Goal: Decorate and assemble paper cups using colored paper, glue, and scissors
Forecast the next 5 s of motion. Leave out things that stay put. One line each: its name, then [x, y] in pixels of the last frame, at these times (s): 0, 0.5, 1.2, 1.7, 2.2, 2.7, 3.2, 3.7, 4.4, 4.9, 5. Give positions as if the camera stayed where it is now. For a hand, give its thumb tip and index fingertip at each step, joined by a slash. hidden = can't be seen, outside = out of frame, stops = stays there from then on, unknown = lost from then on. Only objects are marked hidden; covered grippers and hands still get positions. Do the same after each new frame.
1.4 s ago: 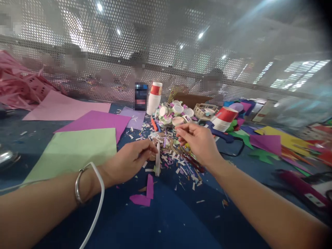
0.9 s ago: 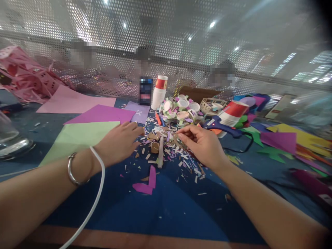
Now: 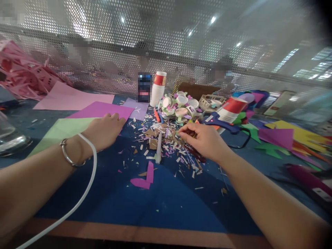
red and white paper cup: [160, 80] [160, 80] [160, 80] [160, 80] [159, 80] [170, 59] [154, 111] [170, 104] [192, 118] [185, 123] [183, 124]
red and white paper cup: hidden hidden hidden hidden hidden [162, 70] [149, 122] [151, 122] [155, 124] [152, 121] [153, 122]
left hand: [112, 129]/[120, 128] [121, 128]/[121, 126] [162, 158]/[166, 148] [160, 149]/[165, 141] [160, 145]/[165, 138] [155, 134]/[159, 125] [154, 131]/[147, 113] [148, 132]/[148, 116] [138, 118]/[138, 116] [139, 123]/[139, 124] [139, 122]/[138, 123]
right hand: [181, 134]/[180, 136] [183, 133]/[182, 137] [180, 129]/[179, 133] [168, 78]/[169, 77] [156, 80]/[163, 72] [168, 60]/[176, 52] [151, 108]/[159, 98] [169, 103]/[175, 96] [194, 117]/[200, 108] [185, 125]/[192, 111] [183, 126]/[190, 112]

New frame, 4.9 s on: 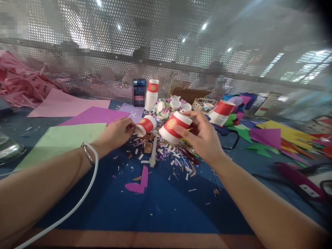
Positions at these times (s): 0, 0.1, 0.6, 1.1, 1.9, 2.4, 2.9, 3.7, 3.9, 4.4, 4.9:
red and white paper cup: [176, 127] [174, 128] [173, 129] [172, 130] [156, 136] [145, 129] [143, 130] [142, 131] [141, 129] [140, 126] [135, 121]
small dark red scissors: [190, 156] [190, 156] [190, 156] [190, 156] [190, 156] [190, 156] [190, 156] [183, 145] [182, 145] [178, 139] [177, 144]
left hand: [134, 128]/[134, 129] [133, 127]/[133, 128] [134, 128]/[135, 126] [134, 128]/[133, 130] [157, 149]/[156, 124] [151, 138]/[142, 123] [147, 136]/[137, 121] [146, 138]/[140, 119] [144, 134]/[141, 122] [139, 125]/[138, 117] [135, 121]/[132, 112]
right hand: [176, 129]/[182, 116] [174, 131]/[181, 116] [173, 132]/[179, 117] [171, 132]/[177, 117] [159, 140]/[162, 123] [178, 145]/[179, 146] [186, 153]/[189, 155] [187, 146]/[191, 149] [184, 148]/[186, 148] [181, 144]/[180, 144] [182, 150]/[181, 148]

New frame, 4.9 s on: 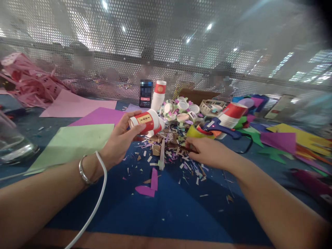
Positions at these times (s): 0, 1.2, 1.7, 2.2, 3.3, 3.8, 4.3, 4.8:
red and white paper cup: [146, 122] [157, 126] [159, 127] [159, 126] [156, 124] stops
small dark red scissors: [186, 147] [183, 137] [174, 137] [169, 140] [165, 138] stops
left hand: [146, 123]/[142, 114] [157, 133]/[156, 121] [157, 133]/[157, 118] [159, 137]/[154, 119] [156, 134]/[146, 124] [156, 132]/[149, 124] [155, 133]/[144, 123] [156, 137]/[146, 125]
right hand: [192, 153]/[190, 151] [181, 147]/[181, 146] [173, 146]/[173, 148] [171, 137]/[175, 151] [168, 136]/[171, 152] stops

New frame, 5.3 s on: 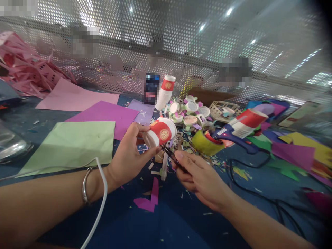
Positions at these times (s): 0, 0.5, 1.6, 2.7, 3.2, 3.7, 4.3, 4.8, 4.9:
red and white paper cup: [161, 133] [170, 140] [166, 138] [172, 135] [173, 134] [171, 134] [171, 134] [173, 138] [174, 138]
left hand: [159, 147]/[150, 132] [167, 152]/[157, 138] [167, 151]/[150, 140] [165, 148]/[164, 134] [166, 152]/[163, 134] [166, 151]/[161, 132] [167, 152]/[162, 134] [168, 158]/[165, 135] [169, 155]/[164, 135]
right hand: [175, 150]/[175, 168] [174, 150]/[173, 165] [171, 151]/[172, 166] [177, 153]/[179, 170] [179, 158]/[180, 173] [179, 155]/[181, 172] [177, 154]/[183, 173] [176, 153]/[179, 171] [176, 153]/[179, 170]

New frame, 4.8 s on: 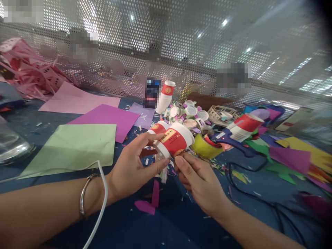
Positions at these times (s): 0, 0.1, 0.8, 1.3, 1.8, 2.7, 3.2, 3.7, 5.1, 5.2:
red and white paper cup: [174, 141] [174, 141] [169, 135] [167, 131] [172, 137] [172, 139] [172, 138] [172, 139] [167, 136] [167, 137]
small dark red scissors: [175, 160] [174, 160] [175, 153] [174, 153] [174, 155] [173, 157] [175, 157] [177, 159] [174, 155] [173, 155]
left hand: [169, 160]/[166, 138] [170, 157]/[165, 138] [163, 143]/[157, 133] [162, 143]/[154, 132] [168, 152]/[159, 139] [166, 147]/[164, 138] [169, 152]/[165, 142] [170, 156]/[161, 138] [165, 147]/[156, 138] [166, 147]/[156, 138]

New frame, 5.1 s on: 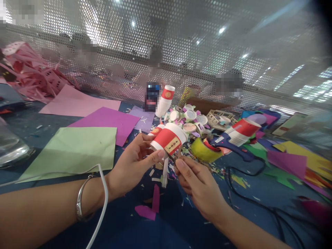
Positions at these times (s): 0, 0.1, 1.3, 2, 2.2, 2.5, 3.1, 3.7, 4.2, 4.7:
red and white paper cup: [168, 140] [168, 141] [168, 141] [170, 144] [170, 145] [171, 144] [171, 143] [172, 146] [171, 144] [171, 143]
left hand: [166, 152]/[157, 142] [167, 152]/[157, 143] [167, 153]/[156, 145] [169, 160]/[158, 146] [169, 161]/[158, 147] [169, 156]/[162, 148] [170, 159]/[160, 147] [171, 162]/[161, 147] [170, 163]/[160, 145] [169, 156]/[161, 145]

